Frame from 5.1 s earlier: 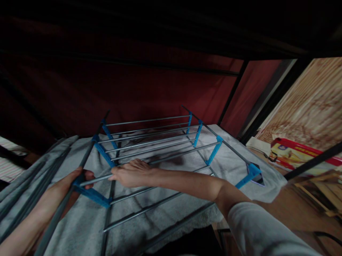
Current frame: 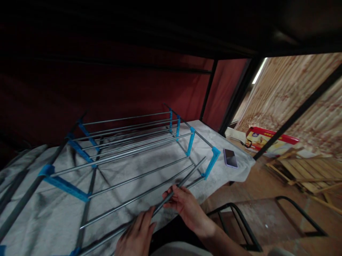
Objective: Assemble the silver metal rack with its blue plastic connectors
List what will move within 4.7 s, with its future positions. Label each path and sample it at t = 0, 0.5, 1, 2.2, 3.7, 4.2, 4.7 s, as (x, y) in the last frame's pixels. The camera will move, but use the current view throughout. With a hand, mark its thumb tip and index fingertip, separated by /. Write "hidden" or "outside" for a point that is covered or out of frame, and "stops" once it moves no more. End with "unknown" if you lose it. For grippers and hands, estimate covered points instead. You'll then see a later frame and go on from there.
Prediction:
silver metal rack with blue connectors: (142, 155) (142, 155) (149, 148) (149, 149) hidden (141, 157) (129, 169)
silver metal rod: (152, 212) (156, 196) (155, 189) (160, 188) (156, 183) (146, 186) (151, 186)
left hand: (146, 226)/(155, 211) (163, 195)/(172, 184) (161, 187)/(169, 179) (170, 187)/(180, 175) (174, 174)/(177, 173) (174, 179)/(180, 170) (170, 194)/(173, 180)
right hand: (175, 186)/(169, 192) (226, 167)/(225, 163) (221, 154)/(216, 150) (220, 153)/(215, 150) unknown

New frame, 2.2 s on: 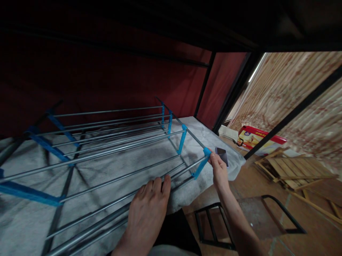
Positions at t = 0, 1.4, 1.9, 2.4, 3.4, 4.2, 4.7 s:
silver metal rack with blue connectors: (134, 148) hidden (123, 158) (98, 177) (107, 171) stops
silver metal rod: (142, 195) (137, 188) (125, 193) (129, 194) (112, 211) (119, 212) (124, 210)
left hand: (153, 193)/(166, 179) (159, 178)/(164, 177) (159, 184)/(166, 173) (151, 204)/(155, 187) outside outside outside

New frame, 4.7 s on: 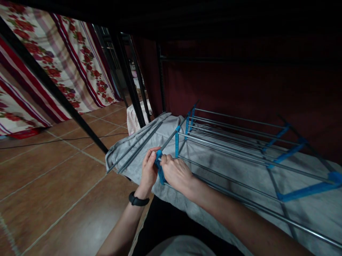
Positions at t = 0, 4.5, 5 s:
silver metal rod: (230, 197) (223, 197) (223, 197)
left hand: (155, 152)/(160, 150) (166, 130)/(173, 132) (167, 160)/(166, 160)

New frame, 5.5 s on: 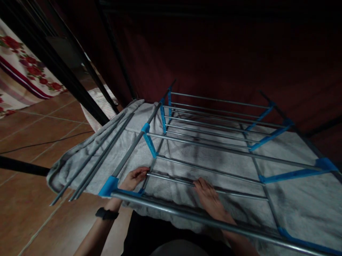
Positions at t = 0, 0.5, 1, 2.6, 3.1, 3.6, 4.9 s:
silver metal rod: (202, 186) (212, 177) (213, 173) (213, 169) (205, 163) (204, 163) (215, 168)
left hand: (148, 173)/(148, 171) (150, 155)/(151, 150) (154, 155)/(154, 149) (152, 155)/(153, 156) (148, 157)/(147, 151) (169, 207)/(182, 198) (145, 149)/(155, 145)
right hand: (197, 189)/(193, 185) (201, 174)/(200, 173) (199, 169)/(197, 170) (198, 167)/(195, 166) (197, 162)/(195, 163) (197, 161)/(195, 162) (192, 162)/(189, 161)

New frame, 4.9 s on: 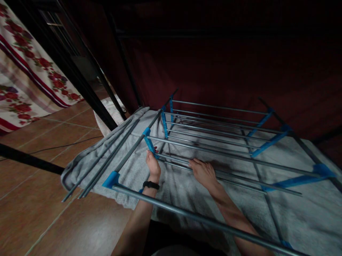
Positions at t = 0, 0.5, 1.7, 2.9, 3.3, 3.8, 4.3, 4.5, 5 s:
silver metal rod: (214, 171) (213, 170) (204, 167) (202, 164) stops
left hand: (148, 152)/(157, 149) (148, 151)/(156, 149) (264, 190)/(271, 184) (282, 187)/(274, 184) (281, 187)/(276, 185) (282, 187)/(274, 185) (281, 185)/(274, 185) (282, 185)/(274, 185) (278, 186)/(273, 185)
right hand: (191, 165)/(189, 165) (191, 165)/(189, 165) (218, 198)/(215, 190) (283, 184)/(276, 178) (281, 182)/(275, 178) (285, 182)/(275, 180) (285, 182)/(278, 180) (285, 183)/(277, 179) (282, 185)/(274, 181)

